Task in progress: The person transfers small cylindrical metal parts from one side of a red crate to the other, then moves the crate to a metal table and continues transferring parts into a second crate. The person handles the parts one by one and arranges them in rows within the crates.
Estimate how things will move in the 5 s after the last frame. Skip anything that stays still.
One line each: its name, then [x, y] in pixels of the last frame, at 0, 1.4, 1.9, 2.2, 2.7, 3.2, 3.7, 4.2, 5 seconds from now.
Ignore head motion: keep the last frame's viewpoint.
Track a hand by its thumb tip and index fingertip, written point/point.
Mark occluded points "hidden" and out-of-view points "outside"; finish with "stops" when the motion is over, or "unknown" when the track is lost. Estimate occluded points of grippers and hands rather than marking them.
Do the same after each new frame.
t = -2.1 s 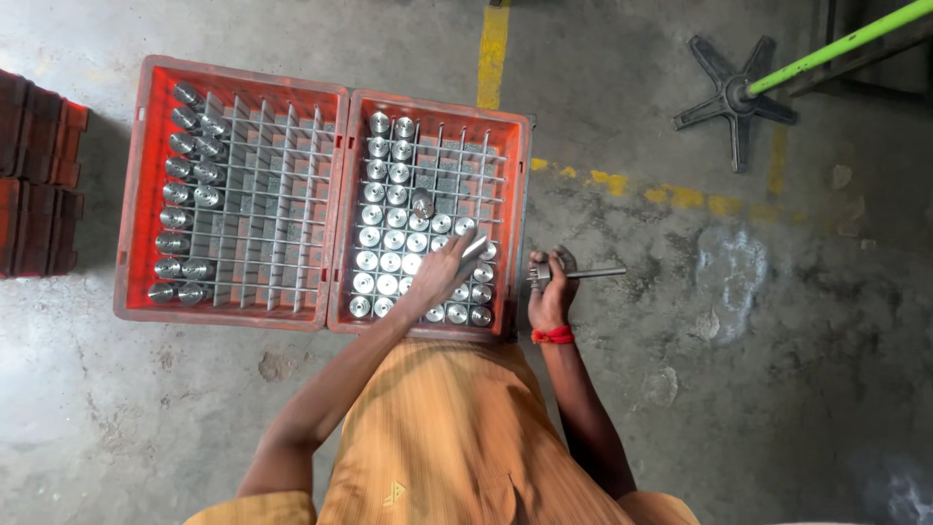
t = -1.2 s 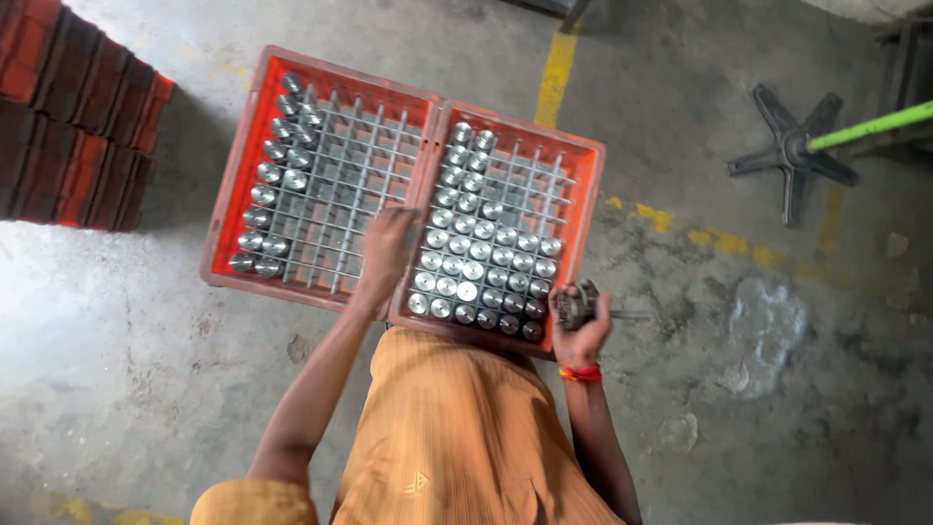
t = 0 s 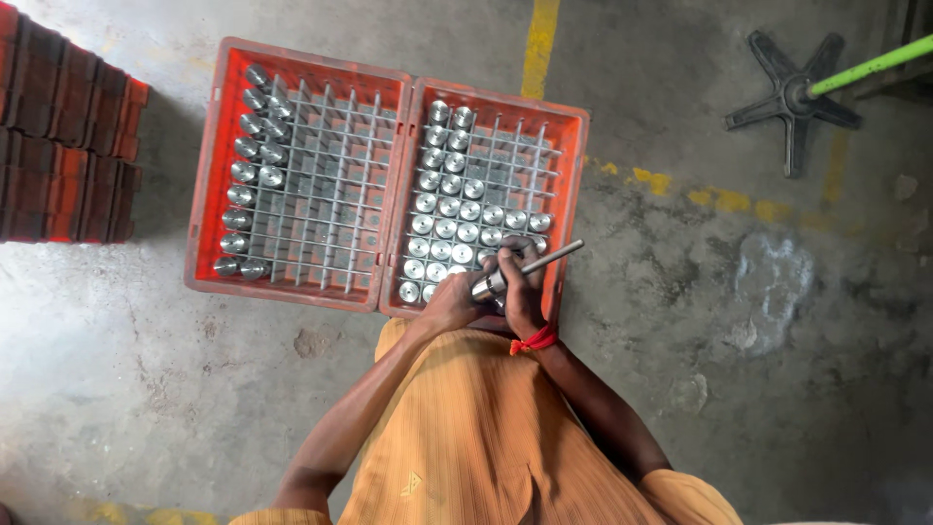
metal gauge with rod handle: [528, 267] [598, 294] [538, 285] [537, 302] [528, 268] [553, 291] [608, 294] [574, 300] [510, 283]
cylindrical metal part: [487, 287] [498, 207] stops
cylindrical metal part: [255, 268] [255, 268] [242, 280] [234, 288] [470, 291] [521, 307] [514, 211] stops
cylindrical metal part: [236, 219] [236, 219] [236, 219] [236, 219] [236, 219] [236, 219] [236, 219] [235, 231] [402, 260]
left hand: [496, 310]/[490, 287] [483, 229]/[487, 213] [286, 281]/[253, 270] [258, 288]/[227, 272] [477, 302]/[471, 286] [522, 332]/[516, 314] [496, 227]/[526, 201] [273, 243]/[255, 214] [420, 263]/[408, 261]
right hand: [503, 255]/[503, 250] [599, 272]/[594, 268] [533, 265]/[520, 275] [527, 282]/[518, 289] [505, 253]/[504, 252] [534, 272]/[533, 266] [603, 272]/[605, 267] [589, 276]/[573, 279] [495, 269]/[491, 265]

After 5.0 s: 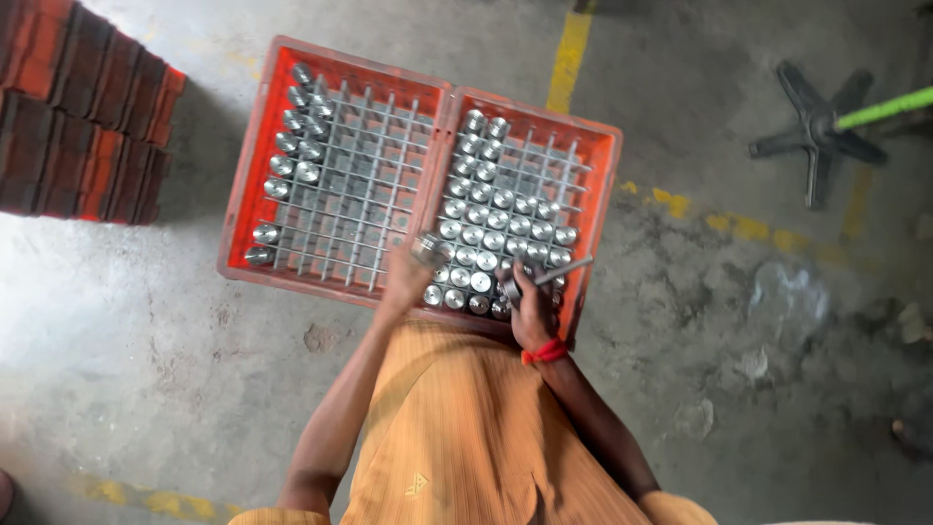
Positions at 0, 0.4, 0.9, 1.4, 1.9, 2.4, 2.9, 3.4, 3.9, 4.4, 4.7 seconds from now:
metal gauge with rod handle: [534, 281] [552, 293] [623, 298] [590, 298] [549, 300] [541, 277] [610, 287] [584, 301] [539, 285] [532, 289] [555, 276]
cylindrical metal part: [430, 249] [514, 307] [559, 220] [568, 214] stops
cylindrical metal part: [265, 233] [265, 233] [265, 233] [265, 233] [243, 232] [500, 296] [494, 242] [506, 175] stops
cylindrical metal part: [259, 255] [259, 255] [259, 255] [259, 255] [259, 255] [259, 255] [259, 255] [259, 255] [263, 253] [357, 237] [506, 295]
left hand: [446, 254]/[434, 252] [518, 328]/[511, 308] [549, 235]/[563, 205] [325, 243]/[324, 210] [272, 232]/[248, 217] [506, 314]/[502, 288] [509, 259]/[496, 227] [450, 212]/[455, 195] [271, 255]/[241, 242] [379, 239]/[377, 239] [507, 312]/[506, 288]
right hand: [520, 266]/[516, 262] [529, 274]/[527, 268] [618, 277]/[622, 271] [603, 275]/[584, 277] [542, 278]/[532, 280] [524, 259]/[524, 255] [600, 265]/[601, 260] [601, 282]/[586, 278] [536, 267]/[522, 276] [525, 269]/[517, 272] [540, 259]/[536, 256]

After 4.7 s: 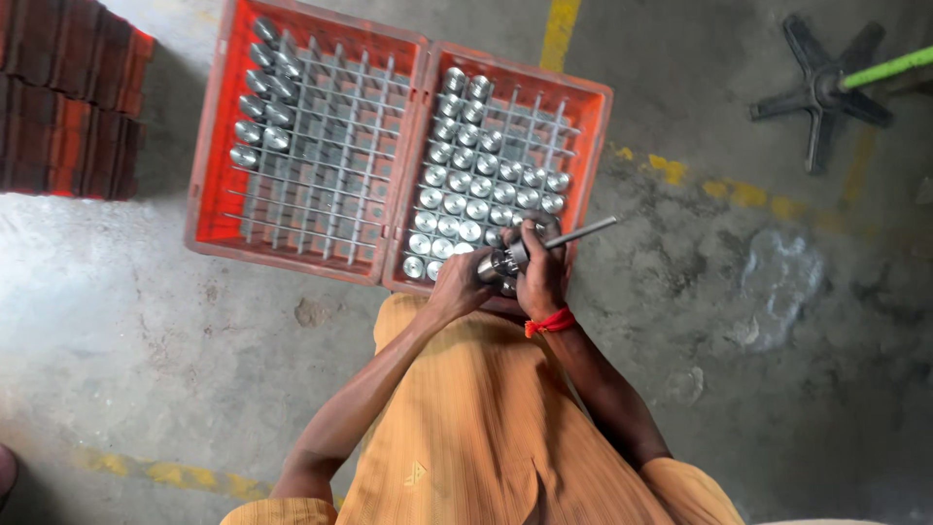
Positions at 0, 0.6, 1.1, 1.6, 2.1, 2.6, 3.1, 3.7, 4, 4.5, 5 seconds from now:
metal gauge with rod handle: [542, 246] [624, 256] [575, 278] [531, 258] [515, 248] [528, 240] [584, 250] [539, 256] [534, 268] [529, 230] [555, 244]
cylindrical metal part: [493, 267] [481, 199] [497, 116] stops
cylindrical metal part: [245, 156] [245, 156] [245, 156] [248, 154] [385, 199] [495, 254] [497, 96] stops
cylindrical metal part: [276, 139] [276, 139] [276, 139] [276, 139] [276, 139] [276, 139] [276, 139] [274, 136] [259, 143] [481, 250] [519, 257]
left hand: [494, 283]/[493, 260] [501, 209]/[478, 189] [472, 132]/[479, 114] [259, 163]/[230, 136] [408, 209]/[398, 207] [499, 275]/[498, 245] [499, 107]/[504, 75] [292, 139]/[263, 114] [285, 151]/[257, 138] [486, 268]/[485, 247] [521, 284]/[522, 257]
right hand: [527, 229]/[523, 226] [614, 234]/[613, 228] [577, 256]/[570, 253] [524, 240]/[511, 248] [507, 228]/[501, 229] [513, 221]/[514, 215] [578, 228]/[581, 222] [544, 230]/[528, 240] [527, 244]/[514, 249] [512, 214]/[510, 209] [538, 223]/[538, 217]

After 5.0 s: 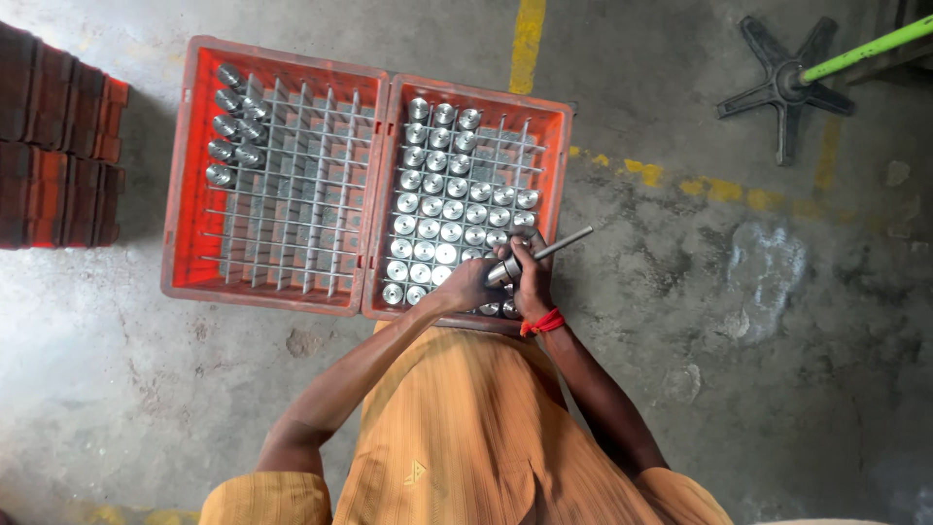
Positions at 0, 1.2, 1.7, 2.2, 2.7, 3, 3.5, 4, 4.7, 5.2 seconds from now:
metal gauge with rod handle: [534, 257] [518, 260] [493, 245] [531, 253] [561, 269] [558, 278] [523, 277] [501, 254] [575, 261] [539, 271]
cylindrical metal part: [500, 273] [480, 165] stops
cylindrical metal part: [220, 175] [215, 172] [416, 255] [486, 271] [485, 145] stops
cylindrical metal part: [249, 155] [249, 155] [249, 155] [249, 155] [249, 155] [247, 159] [242, 168] [466, 272] [486, 123] [487, 119]
left hand: [505, 299]/[503, 272] [237, 170]/[202, 154] [429, 261]/[420, 244] [497, 289]/[491, 261] [470, 156]/[477, 134] [289, 156]/[274, 137] [284, 174]/[258, 164] [471, 292]/[472, 266] [485, 137]/[486, 102] [241, 152]/[204, 120]
right hand: [515, 238]/[514, 232] [514, 244]/[501, 254] [477, 231]/[472, 230] [522, 235]/[520, 228] [560, 246]/[556, 242] [569, 253]/[552, 258] [514, 256]/[505, 261] [483, 236]/[482, 231] [568, 236]/[568, 233] [547, 244]/[532, 250]

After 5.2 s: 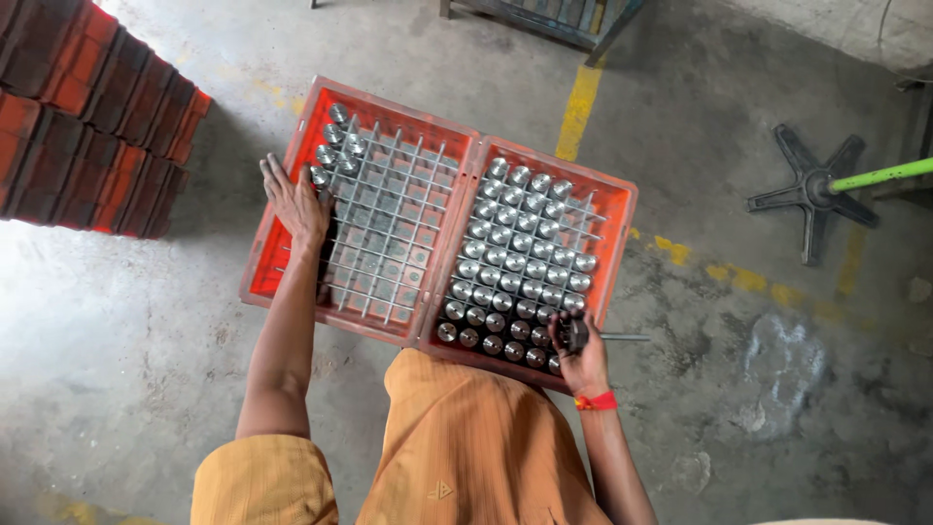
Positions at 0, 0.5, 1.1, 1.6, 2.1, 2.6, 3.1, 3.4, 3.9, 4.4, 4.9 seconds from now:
metal gauge with rod handle: [583, 335] [550, 333] [555, 323] [617, 329] [601, 337] [562, 340] [541, 303] [544, 314] [629, 326] [605, 341] [562, 329]
cylindrical metal part: [319, 176] [346, 215] [525, 334] [566, 244] [576, 231] stops
cylindrical metal part: [348, 165] [348, 165] [348, 165] [348, 165] [348, 165] [339, 168] [469, 301] [512, 322] [559, 257] hidden hidden
left hand: [334, 185]/[310, 153] [383, 224]/[370, 222] [522, 356]/[526, 327] [547, 255]/[560, 228] [410, 191]/[408, 174] [352, 172]/[330, 151] [482, 306]/[475, 292] [513, 340]/[513, 312] [563, 275]/[560, 243] [442, 208]/[443, 194] [343, 158]/[314, 141]
right hand: [594, 311]/[579, 314] [546, 312]/[535, 313] [540, 304]/[540, 299] [614, 307]/[616, 301] [615, 317]/[597, 316] [558, 319]/[546, 324] [526, 287]/[524, 283] [528, 293]/[528, 287] [623, 302]/[626, 296] [624, 322]/[608, 319] [559, 310]/[546, 315]

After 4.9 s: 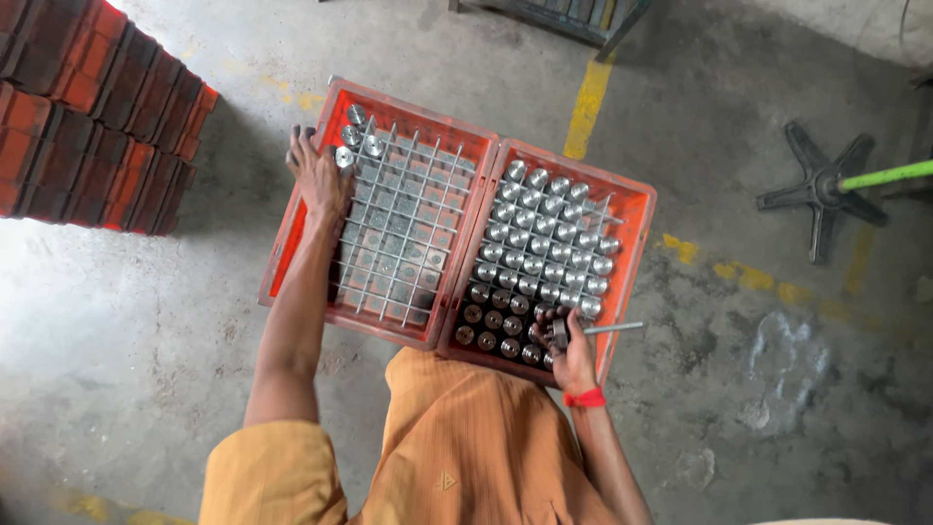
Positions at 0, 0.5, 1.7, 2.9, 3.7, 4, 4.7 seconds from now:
metal gauge with rod handle: [577, 331] [551, 308] [614, 347] [555, 300] [641, 325] [617, 335] [566, 331]
cylindrical metal part: [344, 156] [471, 288] hidden hidden hidden hidden hidden
cylindrical metal part: [351, 136] [351, 136] [351, 136] [483, 293] [568, 219] [599, 200] [599, 200]
left hand: [361, 160]/[333, 143] [484, 293]/[477, 285] [527, 219]/[535, 202] [491, 297]/[485, 289] [579, 236]/[570, 202] [579, 214]/[588, 192] [389, 149]/[367, 122]
right hand: [574, 312]/[561, 316] [544, 291]/[540, 286] [630, 330]/[620, 325] [542, 284]/[538, 280] [635, 301]/[637, 295] [614, 313]/[613, 309] [563, 313]/[549, 319]

